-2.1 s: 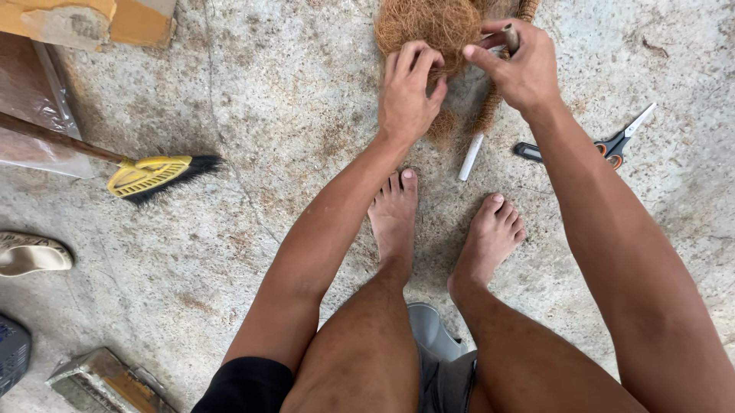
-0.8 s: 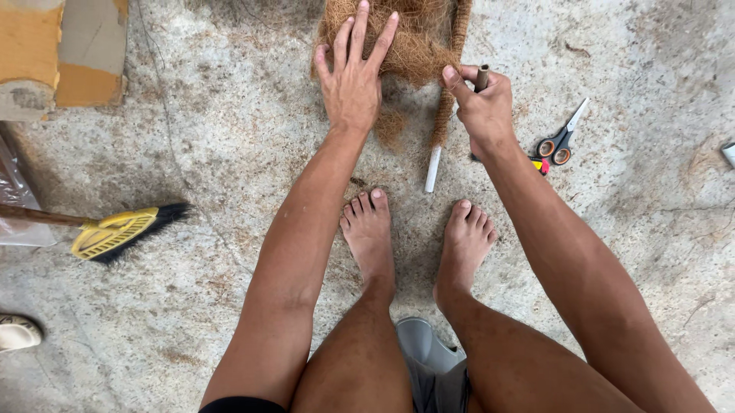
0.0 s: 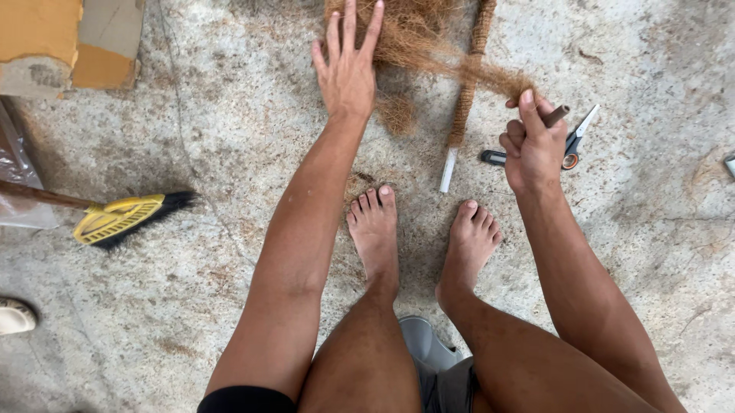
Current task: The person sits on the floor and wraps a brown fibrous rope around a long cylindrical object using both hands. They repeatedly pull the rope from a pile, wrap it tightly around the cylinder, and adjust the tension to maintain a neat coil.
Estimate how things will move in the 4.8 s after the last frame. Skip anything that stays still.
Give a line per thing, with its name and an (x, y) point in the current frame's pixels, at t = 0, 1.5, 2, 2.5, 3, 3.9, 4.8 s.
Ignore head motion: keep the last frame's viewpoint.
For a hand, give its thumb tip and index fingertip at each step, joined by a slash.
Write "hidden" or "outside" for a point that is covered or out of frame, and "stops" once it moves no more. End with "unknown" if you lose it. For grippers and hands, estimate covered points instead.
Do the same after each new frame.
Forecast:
cardboard thread spool: (555, 116) (517, 149) (495, 143) (468, 159) (466, 156) hidden (497, 128)
tuft of coconut fiber: (488, 76) (459, 157) (440, 157) (426, 130) (414, 127) (405, 93) (442, 137)
small coconut fiber clump: (396, 114) (414, 125) hidden hidden hidden hidden hidden
left hand: (341, 61)/outside (409, 132)/(403, 123) (449, 161)/(449, 155) (430, 124)/(431, 124) (404, 114)/(407, 115) (401, 95)/(397, 80) (442, 136)/(440, 141)
right hand: (528, 93)/(515, 108) (487, 150)/(483, 155) (454, 153)/(467, 146) (433, 158)/(440, 157) (436, 167)/(441, 171) (424, 105)/(425, 103) (451, 136)/(456, 130)

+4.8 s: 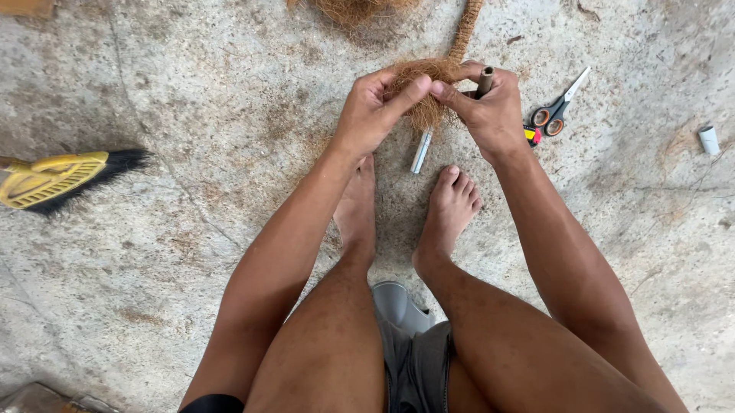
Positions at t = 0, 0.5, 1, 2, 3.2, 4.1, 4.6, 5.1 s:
cardboard thread spool: (486, 80) (486, 89) (494, 78) (510, 80) (505, 80) (515, 85) (502, 86) (499, 86)
tuft of coconut fiber: (425, 89) (436, 94) (450, 97) (445, 82) (451, 77) (449, 92) (447, 96) (455, 103)
left hand: (425, 89)/(423, 95) (449, 93)/(449, 68) (427, 77)/(461, 47) (443, 75)/(441, 80) (435, 78)/(438, 83) (443, 74)/(442, 72) (454, 73)/(454, 79) (450, 81)/(464, 76)
right hand: (434, 88)/(440, 82) (450, 88)/(439, 90) (455, 80)/(446, 76) (453, 84)/(457, 79) (451, 88)/(456, 91) (472, 82)/(476, 104) (452, 92)/(458, 84) (456, 94)/(451, 102)

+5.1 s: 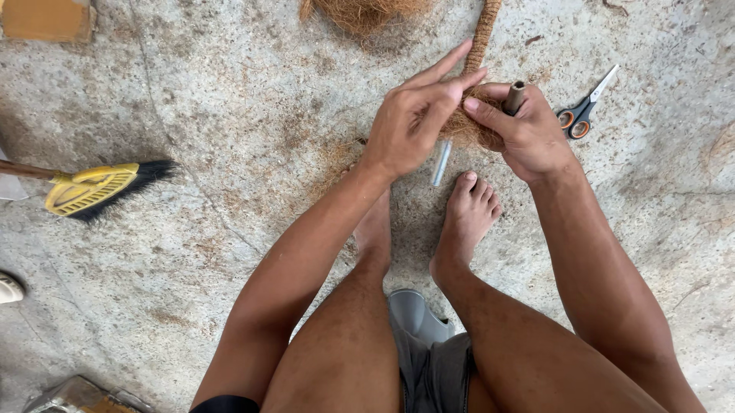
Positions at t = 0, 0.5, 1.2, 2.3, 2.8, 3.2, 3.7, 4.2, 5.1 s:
cardboard thread spool: (514, 98) (521, 100) (508, 107) (525, 88) (525, 87) (504, 93) (502, 91) (511, 96) (507, 90)
tuft of coconut fiber: (469, 115) (451, 100) (461, 104) (459, 73) (446, 80) (452, 69) (458, 102) (467, 99) (447, 119)
left hand: (463, 93)/(478, 88) (447, 85)/(446, 79) (442, 93)/(439, 69) (441, 73)/(449, 91) (450, 67)/(446, 70) (446, 72)/(445, 51) (457, 90)/(485, 58) (465, 128)/(469, 23) (444, 100)/(454, 88)
right hand: (469, 106)/(465, 114) (470, 110)/(478, 84) (459, 105)/(463, 116) (473, 86)/(480, 92) (473, 79)/(479, 88) (458, 88)/(455, 78) (456, 101)/(463, 104) (463, 99)/(461, 84) (447, 92)/(452, 75)

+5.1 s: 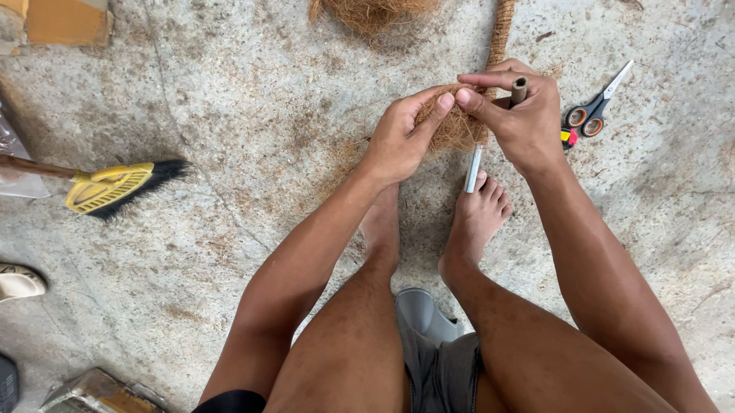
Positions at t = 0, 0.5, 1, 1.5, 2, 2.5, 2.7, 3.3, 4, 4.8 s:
cardboard thread spool: (518, 92) (490, 104) (490, 101) (488, 113) (500, 107) (495, 130) (494, 109) (492, 116) (518, 100) (515, 103)
tuft of coconut fiber: (456, 120) (446, 119) (441, 108) (440, 112) (450, 101) (432, 98) (444, 99) (449, 107) (461, 113) (459, 126)
left hand: (453, 102)/(464, 89) (439, 100)/(462, 80) (451, 118)/(450, 67) (441, 100)/(436, 54) (434, 93)/(451, 65) (413, 90)/(427, 82) (427, 100)/(433, 70) (436, 101)/(433, 87) (438, 109)/(435, 98) (450, 121)/(434, 69)
right hand: (457, 94)/(462, 76) (445, 121)/(441, 107) (451, 112)/(447, 103) (444, 112)/(440, 114) (449, 102)/(444, 99) (456, 132)/(461, 95) (445, 110)/(444, 101) (444, 123)/(445, 112) (466, 116)/(470, 101) (462, 128)/(457, 114)

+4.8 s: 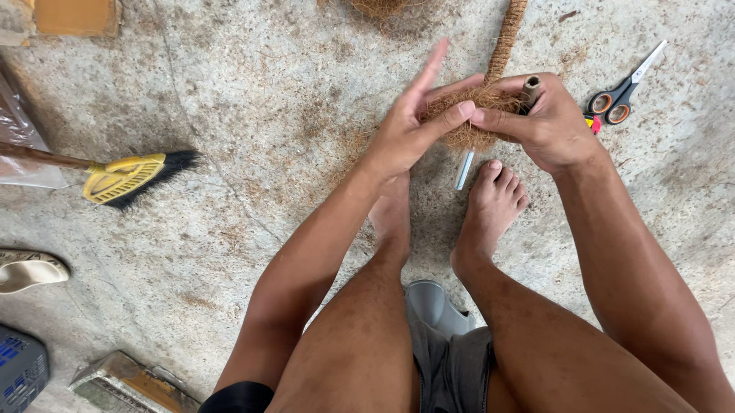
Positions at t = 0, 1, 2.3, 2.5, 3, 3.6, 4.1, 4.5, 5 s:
coir-wrapped white pole: (495, 69) (495, 69) (522, 94) (518, 91) (507, 88) (504, 81) (504, 76) stops
cardboard thread spool: (531, 92) (537, 111) (562, 82) (563, 85) (560, 70) (561, 70) (567, 73) (564, 77) (559, 75)
tuft of coconut fiber: (471, 117) (464, 108) (441, 113) (464, 126) (462, 126) (466, 120) (458, 125) (465, 137) hidden
left hand: (461, 112)/(444, 58) (453, 100)/(453, 85) (433, 110)/(436, 99) (460, 129)/(472, 117) (462, 127)/(469, 115) (460, 124)/(464, 115) (456, 105)/(461, 125) (469, 113)/(477, 114) (486, 120)/(476, 109)
right hand: (474, 120)/(468, 104) (488, 122)/(482, 89) (520, 83)/(530, 104) (520, 84)/(526, 99) (512, 68)/(513, 74) (513, 57)/(521, 72) (521, 58)/(513, 67) (516, 64)/(505, 73) (513, 71)/(508, 85)

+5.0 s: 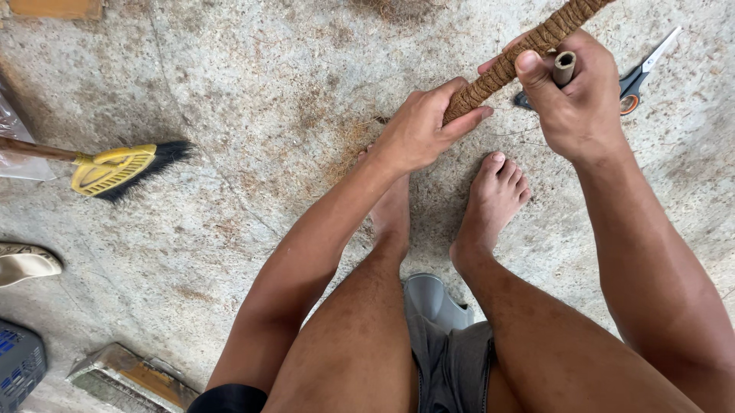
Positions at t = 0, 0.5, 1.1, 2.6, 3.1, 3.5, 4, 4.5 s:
coir-wrapped white pole: (512, 63) (509, 57) (451, 54) hidden hidden hidden hidden hidden
cardboard thread spool: (564, 68) (561, 59) (616, 54) hidden hidden hidden hidden outside
left hand: (487, 114)/(476, 102) (476, 108)/(467, 88) (451, 97)/(440, 112) outside unknown
right hand: (516, 63)/(510, 78) (526, 39)/(522, 67) (585, 36)/(574, 87) unknown

